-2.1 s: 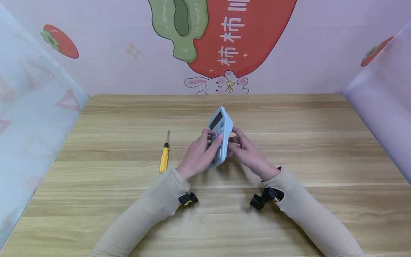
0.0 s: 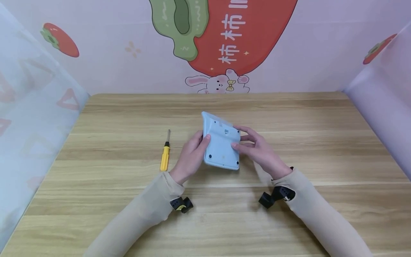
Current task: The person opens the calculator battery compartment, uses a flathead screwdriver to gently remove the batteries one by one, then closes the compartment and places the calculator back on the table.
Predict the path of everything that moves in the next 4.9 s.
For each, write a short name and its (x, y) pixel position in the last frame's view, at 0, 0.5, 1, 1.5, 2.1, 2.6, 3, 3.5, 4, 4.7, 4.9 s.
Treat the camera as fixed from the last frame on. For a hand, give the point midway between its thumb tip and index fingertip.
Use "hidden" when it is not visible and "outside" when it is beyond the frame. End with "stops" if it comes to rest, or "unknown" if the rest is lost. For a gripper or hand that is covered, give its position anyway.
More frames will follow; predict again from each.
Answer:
light blue calculator: (222, 143) (222, 143) (221, 144) (222, 146) (222, 148) (222, 149) stops
light blue battery cover: (226, 129) (226, 129) (223, 131) (222, 134) (222, 136) stops
left hand: (211, 133) (207, 137) (205, 140) (203, 143) (204, 146) (204, 147) (203, 146) (202, 146) (203, 147) stops

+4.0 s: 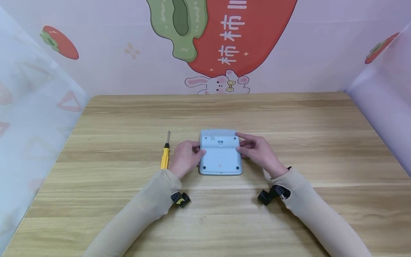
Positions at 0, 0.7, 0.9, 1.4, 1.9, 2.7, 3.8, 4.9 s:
left hand: (203, 148) (204, 150) (204, 151) (209, 144) stops
right hand: (238, 142) (237, 141) (237, 142) (236, 142) (236, 142) (225, 141) (218, 142) (218, 135)

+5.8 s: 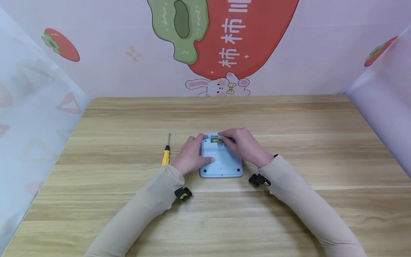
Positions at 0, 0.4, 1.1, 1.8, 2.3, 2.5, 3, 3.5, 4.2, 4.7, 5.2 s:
light blue battery cover: (218, 135) (220, 135) (235, 134) (251, 136) (257, 138) (258, 139) (259, 141) (260, 144) stops
right hand: (219, 138) (222, 137) (238, 136) (252, 137) (258, 139) (259, 140) (260, 141) (260, 145) (257, 144) (247, 143) (236, 145)

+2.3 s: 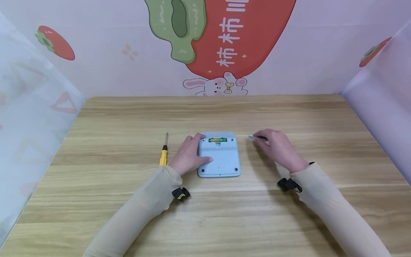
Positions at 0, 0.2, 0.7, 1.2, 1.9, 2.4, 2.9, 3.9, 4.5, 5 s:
light blue battery cover: (255, 137) (256, 139) (257, 141) (258, 143) stops
right hand: (255, 138) (257, 139) (257, 141) (258, 144) (254, 144) (245, 143) (234, 144) (229, 149) stops

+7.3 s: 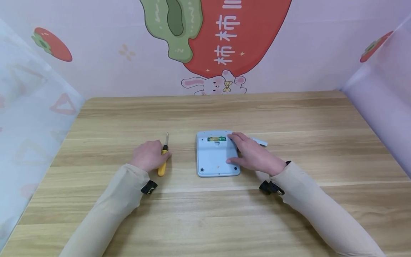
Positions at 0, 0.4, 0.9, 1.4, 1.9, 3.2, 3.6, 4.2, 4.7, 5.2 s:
yellow-handled screwdriver: (164, 153) (164, 151) (167, 145) (169, 141) (175, 136) (186, 141) (190, 139) (200, 137) stops
left hand: (165, 158) (163, 154) (167, 148) (171, 142) (177, 138) (190, 142) (193, 140) (199, 137) (202, 135) (206, 132)

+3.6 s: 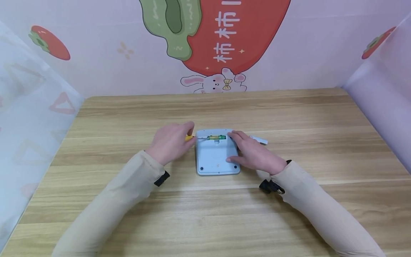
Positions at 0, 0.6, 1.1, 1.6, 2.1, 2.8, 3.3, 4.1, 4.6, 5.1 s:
yellow-handled screwdriver: (189, 138) (199, 136) (198, 135) (197, 134) (196, 133) (187, 139) (185, 140) (189, 141) (197, 138) hidden
left hand: (193, 139) (198, 136) (202, 134) (206, 131) (197, 134) (191, 140) (188, 140) (193, 143) (197, 141) (201, 140)

